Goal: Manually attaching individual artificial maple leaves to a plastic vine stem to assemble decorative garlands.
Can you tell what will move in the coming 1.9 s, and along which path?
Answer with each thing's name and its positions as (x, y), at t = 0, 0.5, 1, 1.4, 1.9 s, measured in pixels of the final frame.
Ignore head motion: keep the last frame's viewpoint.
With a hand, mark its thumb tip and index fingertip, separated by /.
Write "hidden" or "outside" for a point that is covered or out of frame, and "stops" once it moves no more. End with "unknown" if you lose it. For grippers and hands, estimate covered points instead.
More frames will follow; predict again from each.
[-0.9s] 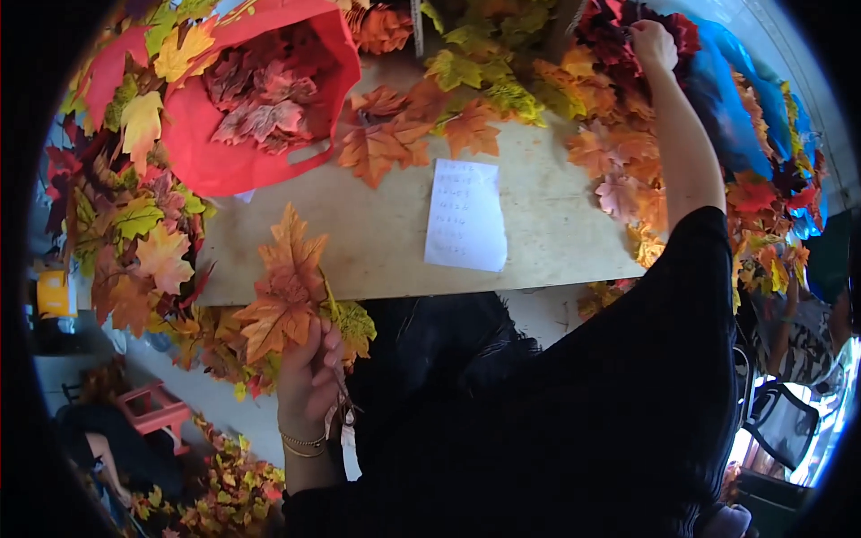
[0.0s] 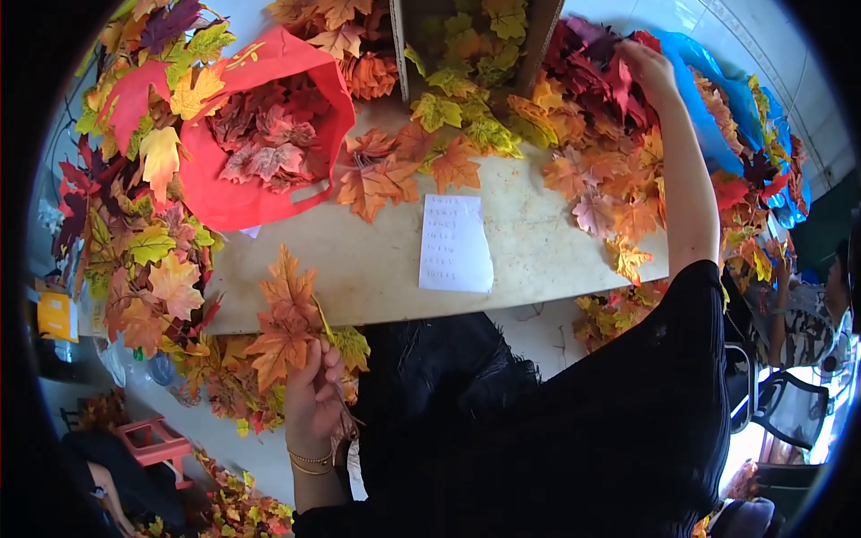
vine stem with orange and yellow-green leaves: (299, 334) (299, 339) (290, 354) (289, 361) (310, 367)
dark red maple leaf: hidden (634, 51) (619, 84) (401, 410) (396, 406)
bright red maple leaf: (619, 77) (587, 52) (526, 164) stops
left hand: (308, 344)/(320, 347) (308, 351)/(321, 356) (311, 360)/(326, 362) (325, 361)/(336, 365) (341, 385)/(361, 368)
right hand: (634, 41)/(627, 38) (636, 47)/(630, 52) (631, 82)/(639, 84) (391, 381)/(394, 370) (383, 382)/(383, 372)

